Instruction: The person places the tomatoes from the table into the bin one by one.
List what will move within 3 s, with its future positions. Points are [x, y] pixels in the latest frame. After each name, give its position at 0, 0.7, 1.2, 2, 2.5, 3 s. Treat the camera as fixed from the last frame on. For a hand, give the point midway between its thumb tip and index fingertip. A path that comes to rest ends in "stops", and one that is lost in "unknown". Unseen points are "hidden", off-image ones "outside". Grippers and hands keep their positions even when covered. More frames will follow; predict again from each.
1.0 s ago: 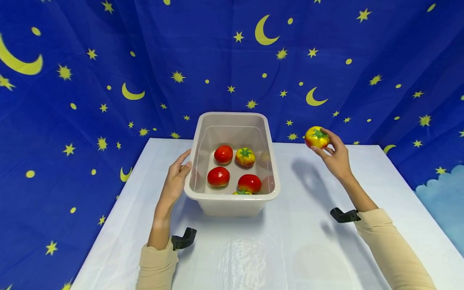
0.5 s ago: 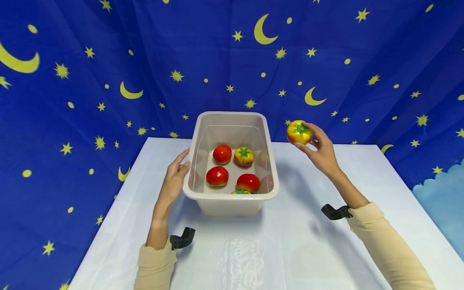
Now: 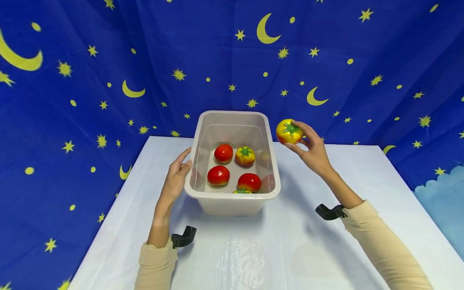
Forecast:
yellow-red tomato with green stem: [289, 132] [270, 133] [261, 134] [245, 166] stops
right hand: [288, 133] [269, 134] [259, 135] [255, 138] [258, 137] [267, 138]

